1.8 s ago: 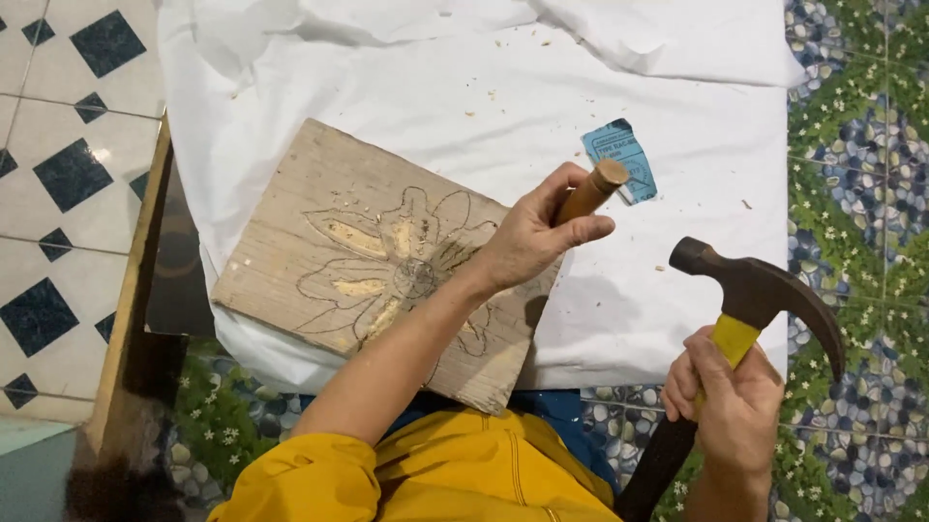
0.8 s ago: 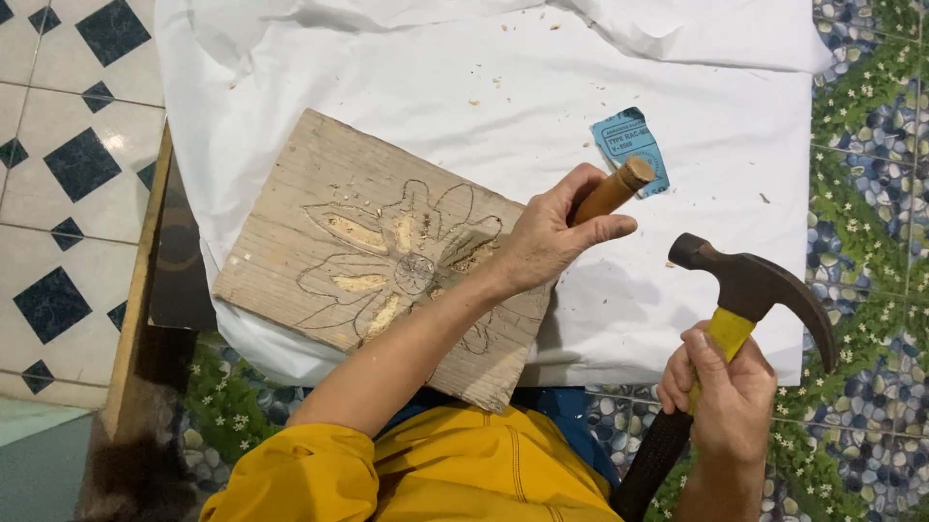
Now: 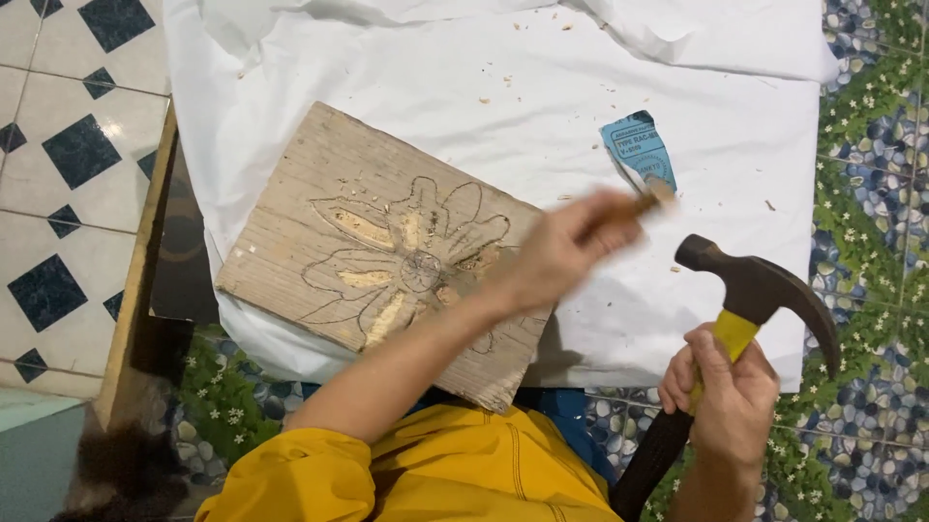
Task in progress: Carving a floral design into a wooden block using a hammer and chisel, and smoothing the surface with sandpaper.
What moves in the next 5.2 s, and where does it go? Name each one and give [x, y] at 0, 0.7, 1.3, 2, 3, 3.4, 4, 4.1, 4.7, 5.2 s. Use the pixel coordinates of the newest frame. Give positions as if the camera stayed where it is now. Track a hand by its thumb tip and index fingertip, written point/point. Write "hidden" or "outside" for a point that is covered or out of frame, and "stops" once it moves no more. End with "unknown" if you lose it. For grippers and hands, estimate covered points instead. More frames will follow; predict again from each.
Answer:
claw hammer with yellow and black handle: [732, 338] [763, 349] [889, 451] [748, 423] [721, 424] [707, 425] [738, 418] [757, 417] [778, 424] [764, 417]
wooden-handled chisel: [588, 232] [609, 298] [610, 291] [606, 296] [601, 302] [591, 305] [606, 310] [618, 314] [613, 299] [608, 295]
left hand: [636, 229]/[650, 218] [649, 324]/[657, 298] [641, 308]/[642, 290] [640, 308]/[637, 292] [624, 312]/[629, 301] [617, 306]/[615, 307] [646, 311]/[633, 311] [654, 320]/[647, 315] [649, 310]/[648, 299] [637, 308]/[640, 293]
right hand: [705, 334]/[694, 335] [742, 341]/[729, 343] [849, 458]/[845, 438] [716, 418]/[710, 434] [695, 426]/[689, 431] [679, 426]/[681, 425] [703, 418]/[703, 420] [728, 404]/[716, 427] [747, 407]/[736, 440] [723, 400]/[715, 423]

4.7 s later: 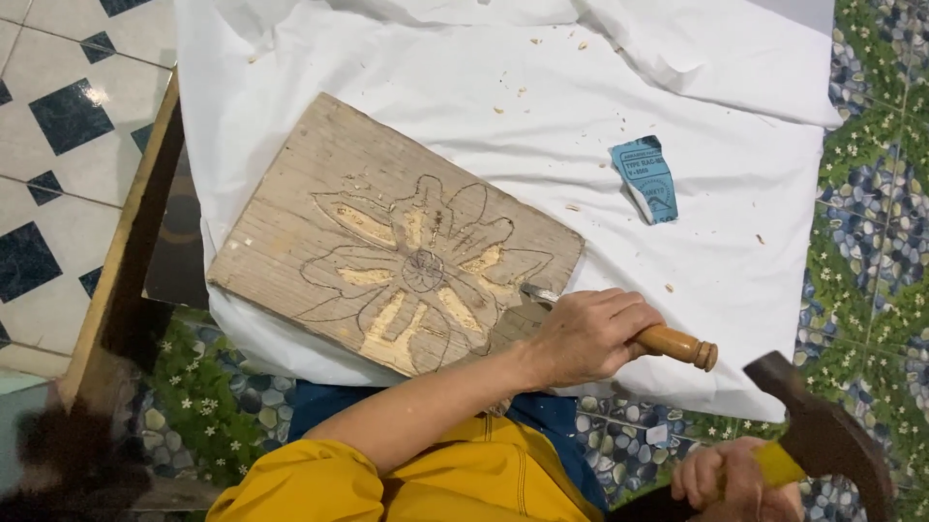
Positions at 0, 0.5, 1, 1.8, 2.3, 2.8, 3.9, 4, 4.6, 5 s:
claw hammer with yellow and black handle: [775, 464] [763, 458] [747, 445] [714, 427] [719, 433] [704, 419] [715, 414] [715, 417] [724, 413] [740, 417]
wooden-handled chisel: [621, 326] [616, 322] [610, 319] [622, 327] [611, 317] stops
left hand: [657, 341]/[657, 329] [645, 337]/[649, 322] [632, 329]/[646, 318] [644, 337]/[669, 323] [640, 330]/[651, 321] [624, 319]/[648, 310] [632, 326]/[658, 311] [634, 321]/[658, 309] [624, 316]/[648, 298] [640, 320]/[656, 300]
right hand: [745, 444]/[731, 476] [723, 437]/[713, 459] [725, 433]/[711, 453] [688, 423]/[686, 420] [694, 426]/[686, 428] [678, 415]/[672, 407] [692, 408]/[684, 404] [690, 412]/[685, 404] [699, 407]/[694, 410] [713, 409]/[708, 406]

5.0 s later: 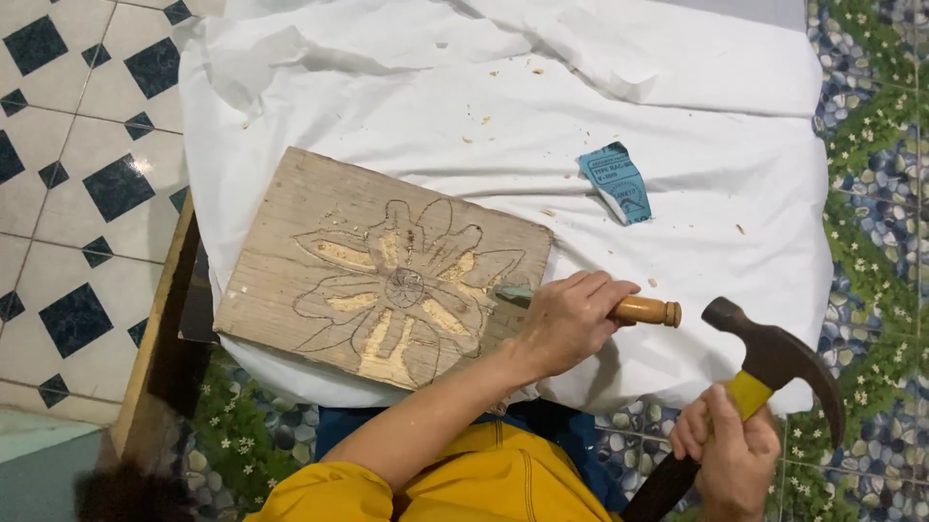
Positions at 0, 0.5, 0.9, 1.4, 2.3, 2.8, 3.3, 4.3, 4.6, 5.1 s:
claw hammer with yellow and black handle: [745, 396] [738, 395] [711, 377] [745, 378] [672, 357] [672, 354] [670, 354] [668, 357] [665, 356] [653, 354]
wooden-handled chisel: [588, 303] [586, 298] [580, 297] [523, 244] [441, 245] [437, 250] [442, 252] [445, 270] [494, 308] [421, 247]
left hand: [622, 307]/[632, 286] [620, 310]/[631, 286] [609, 303]/[618, 280] [551, 244]/[565, 217] [477, 233]/[469, 228] [464, 234]/[449, 223] [472, 235]/[460, 224] [487, 273]/[465, 263] [531, 313]/[519, 308] [420, 225]/[408, 215]
right hand: [716, 391]/[710, 389] [706, 390]/[703, 395] [687, 373]/[676, 379] [715, 366]/[710, 377] [646, 358]/[640, 353] [645, 358]/[640, 354] [643, 357]/[641, 354] [642, 362]/[636, 355] [639, 361]/[634, 355] [630, 358]/[625, 356]

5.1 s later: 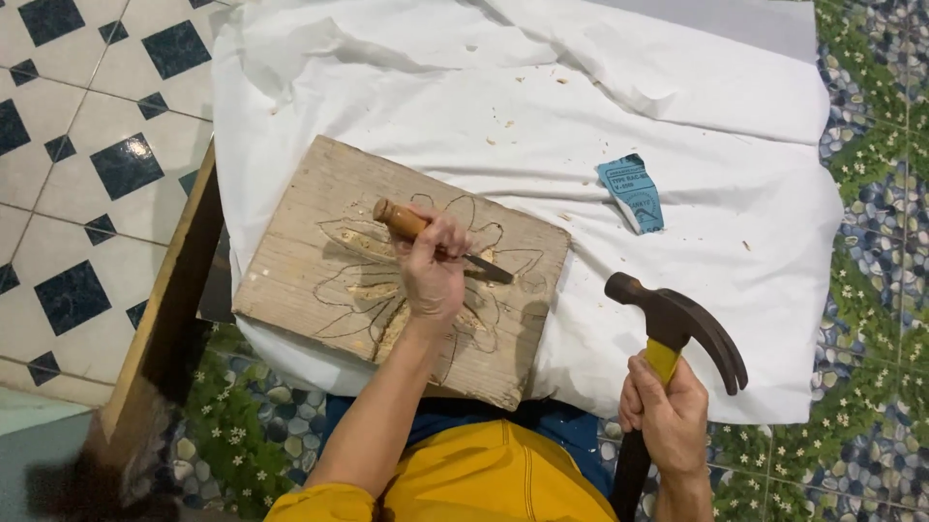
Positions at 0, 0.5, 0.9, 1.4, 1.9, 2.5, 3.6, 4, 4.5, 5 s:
claw hammer with yellow and black handle: [659, 361] [660, 362] [632, 298] [477, 222] [474, 218] [467, 217] [509, 221] [550, 222] [599, 254] [626, 279]
wooden-handled chisel: [441, 245] [460, 262] [465, 254] [452, 245] [437, 240] [445, 241] [442, 241] [451, 239] [461, 248] [482, 251]
left hand: [442, 224]/[430, 213] [488, 264]/[475, 255] [493, 248]/[489, 263] [481, 243]/[475, 262] [451, 218]/[445, 210] [460, 229]/[447, 242] [441, 210]/[444, 230] [449, 206]/[452, 224] [483, 231]/[480, 232] [513, 242]/[511, 247]
right hand: [636, 364]/[631, 362] [636, 366]/[632, 362] [601, 300]/[597, 303] [477, 244]/[490, 260] [459, 240]/[458, 245] [459, 242]/[466, 248] [504, 247]/[520, 245] [534, 237]/[555, 272] [584, 269]/[585, 275] [609, 290]/[609, 256]

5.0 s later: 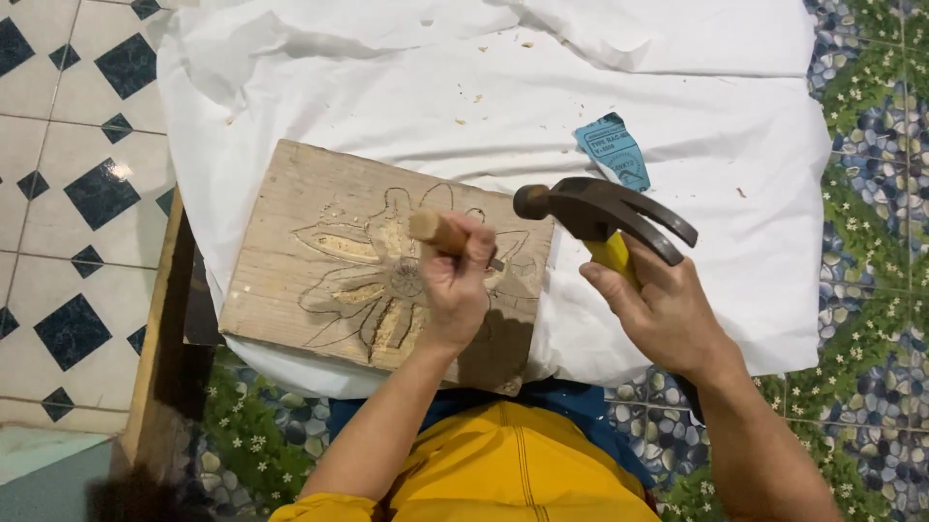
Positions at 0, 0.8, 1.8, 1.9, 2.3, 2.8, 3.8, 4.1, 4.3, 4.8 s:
claw hammer with yellow and black handle: [610, 254] [631, 286] [617, 305] [621, 301] [618, 319] [626, 316] [624, 323] [670, 322] [720, 324] [725, 322]
wooden-handled chisel: [456, 241] [510, 245] [431, 225] [436, 216] [429, 234] [415, 233] [475, 250] [591, 261] stops
left hand: [487, 229]/[486, 234] [547, 244]/[543, 229] [413, 197]/[443, 217] [422, 186]/[433, 197] [399, 207]/[429, 225] [387, 212]/[414, 220] [490, 249]/[494, 228] [636, 267]/[641, 247] [648, 270]/[639, 229] [626, 274]/[636, 243]
right hand: [593, 266]/[590, 230] [610, 293]/[615, 319] [599, 298]/[597, 309] [602, 292]/[600, 304] [602, 304]/[603, 318] [609, 304]/[607, 316] [610, 310]/[608, 322] [652, 320]/[651, 321] [698, 325]/[691, 322] [701, 322]/[695, 323]

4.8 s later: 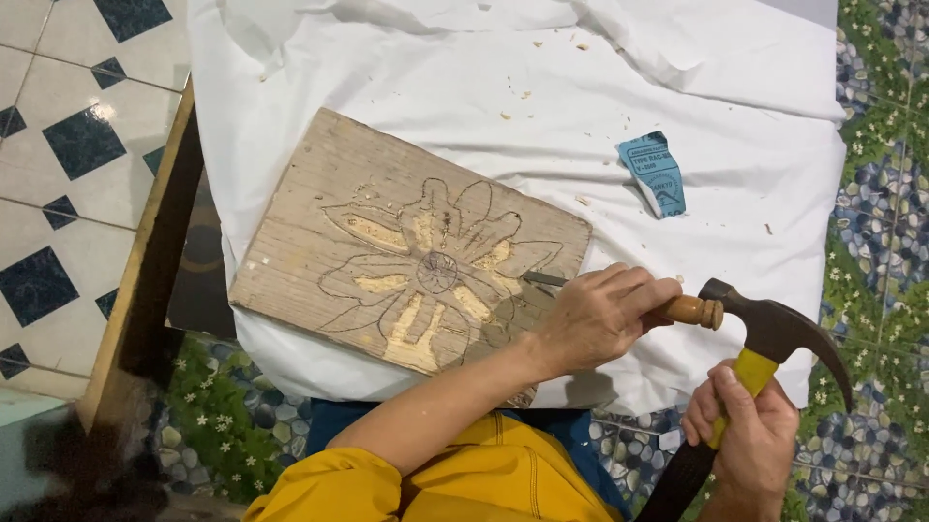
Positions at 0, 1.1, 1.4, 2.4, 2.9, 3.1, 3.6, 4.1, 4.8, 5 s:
claw hammer with yellow and black handle: [750, 374] [727, 336] [678, 315] [733, 328] [702, 336] [696, 337] [683, 342] [685, 353] [761, 367] [792, 376]
wooden-handled chisel: [624, 296] [563, 264] [562, 259] [534, 225] [460, 209] [492, 220] [474, 233] [501, 233] [637, 282] [639, 283]
left hand: [659, 313]/[679, 284] [602, 279]/[615, 243] [595, 274]/[599, 262] [554, 228]/[562, 226] [452, 180]/[461, 189] [504, 207]/[506, 206] [481, 216]/[487, 217] [512, 220]/[513, 220] [670, 288]/[687, 262] [683, 297]/[678, 285]
right hand: [726, 370]/[719, 370] [697, 347]/[693, 341] [653, 330]/[633, 310] [695, 323]/[676, 342] [673, 333]/[658, 347] [671, 333]/[656, 346] [657, 338]/[644, 356] [665, 348]/[654, 358] [730, 361]/[730, 364] [764, 368]/[760, 372]

